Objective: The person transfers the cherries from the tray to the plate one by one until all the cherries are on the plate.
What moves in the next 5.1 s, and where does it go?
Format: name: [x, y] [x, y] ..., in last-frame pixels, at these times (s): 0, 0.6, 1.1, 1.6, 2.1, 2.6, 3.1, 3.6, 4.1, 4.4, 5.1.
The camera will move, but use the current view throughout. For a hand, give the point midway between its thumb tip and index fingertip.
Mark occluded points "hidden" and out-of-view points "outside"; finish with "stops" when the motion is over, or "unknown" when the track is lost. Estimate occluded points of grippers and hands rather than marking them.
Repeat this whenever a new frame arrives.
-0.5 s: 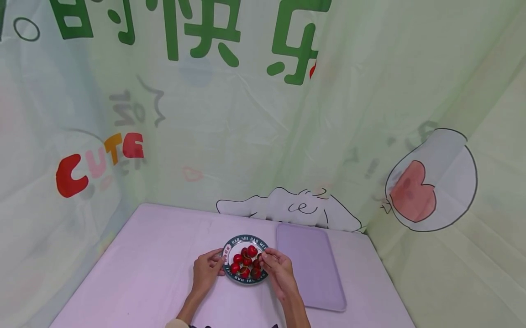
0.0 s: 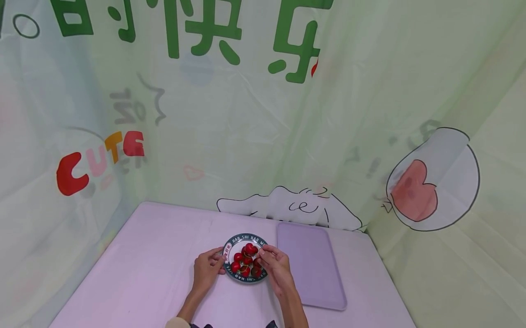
red cherry: [250, 249] [244, 248] [239, 249] [236, 250] [233, 252] [231, 255] [230, 257] [230, 255] [230, 254] [237, 248] [238, 246]
right hand: [273, 248] [268, 245] [262, 245] [258, 245] [254, 246] [251, 248] [250, 250] [253, 251] [257, 251] [262, 250] [278, 247]

